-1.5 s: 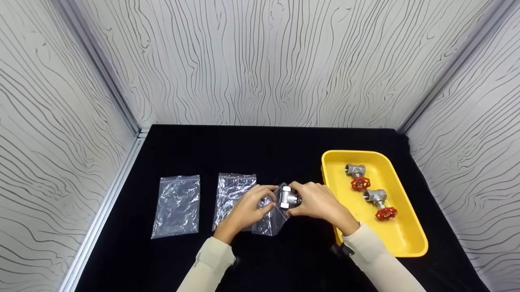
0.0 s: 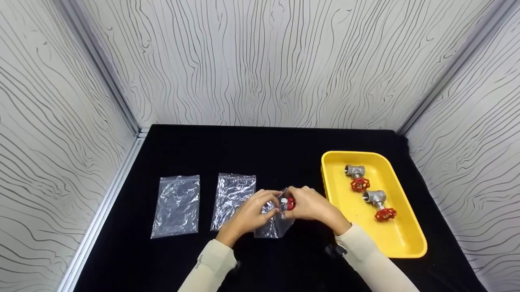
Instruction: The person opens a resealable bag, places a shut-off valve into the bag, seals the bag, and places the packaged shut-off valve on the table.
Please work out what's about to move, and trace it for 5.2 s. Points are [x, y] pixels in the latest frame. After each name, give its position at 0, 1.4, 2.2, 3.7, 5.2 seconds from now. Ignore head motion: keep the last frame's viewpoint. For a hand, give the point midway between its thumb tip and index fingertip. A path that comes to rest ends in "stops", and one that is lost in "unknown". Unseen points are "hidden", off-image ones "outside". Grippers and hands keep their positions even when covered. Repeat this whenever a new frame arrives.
left hand: [284, 216] [285, 216] [284, 213] [291, 205] [278, 201]
right hand: [292, 213] [288, 210] [284, 214] [302, 212] [300, 210]

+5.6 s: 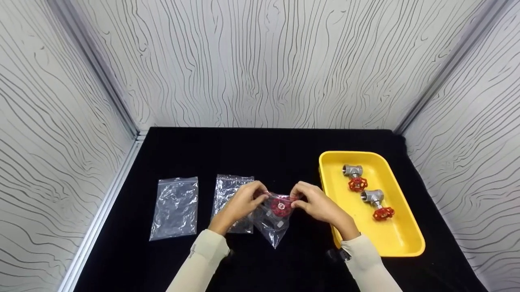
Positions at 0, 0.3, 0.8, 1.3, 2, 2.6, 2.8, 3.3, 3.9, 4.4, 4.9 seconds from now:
clear resealable bag: [273, 218] [272, 216] [272, 211] [271, 206] stops
left hand: [274, 202] [271, 201] [266, 196] [264, 198] [264, 198] [261, 196] [261, 195] [258, 200] stops
right hand: [298, 208] [296, 205] [293, 197] [291, 199] [293, 197] [286, 200] [285, 196] [283, 196] [268, 200] stops

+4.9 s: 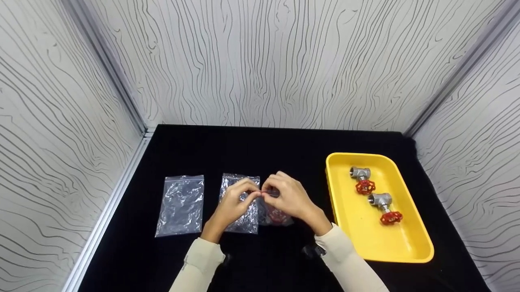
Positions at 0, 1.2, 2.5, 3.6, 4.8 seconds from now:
right hand: [270, 200] [274, 201] [282, 202] [286, 202] [294, 202]

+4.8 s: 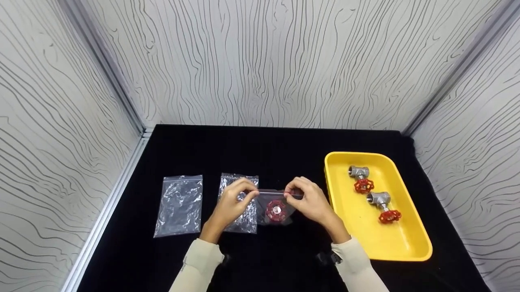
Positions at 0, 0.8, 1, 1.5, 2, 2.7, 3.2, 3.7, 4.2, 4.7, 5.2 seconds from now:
left hand: [265, 200] [264, 200] [264, 200] [264, 200] [263, 200] [262, 200] [263, 199] [273, 206] [277, 214] stops
right hand: [292, 201] [296, 201] [299, 200] [302, 201] [306, 201] [300, 201] [285, 214] stops

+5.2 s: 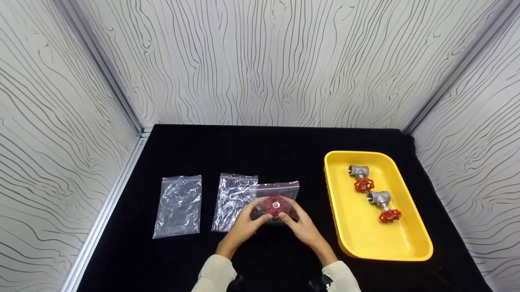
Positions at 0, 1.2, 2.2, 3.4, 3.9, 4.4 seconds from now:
steel shut-off valve with red handwheel: [275, 208] [284, 210] [294, 203] stops
clear resealable bag: [275, 202] [283, 197] [292, 193] stops
left hand: [276, 213] [288, 206] [296, 200] [298, 200] [298, 198] [293, 195]
right hand: [287, 213] [296, 205] [306, 198] [308, 196] stops

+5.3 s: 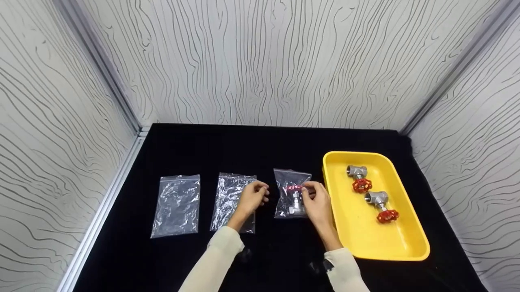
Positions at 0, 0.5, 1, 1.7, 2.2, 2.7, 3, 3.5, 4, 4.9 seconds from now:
clear resealable bag: [234, 203] [234, 203] [234, 203] [235, 203] [236, 206] [238, 210] [238, 209] [239, 206] [242, 203] [247, 199]
left hand: [273, 195] [257, 194] [241, 192] [226, 196] [223, 196] [227, 198] [229, 197] [232, 193] [235, 189] [240, 185]
right hand: [310, 194] [289, 202] [274, 203] [266, 205] [261, 205] [261, 204] [263, 201] [266, 198] [268, 195] [273, 193]

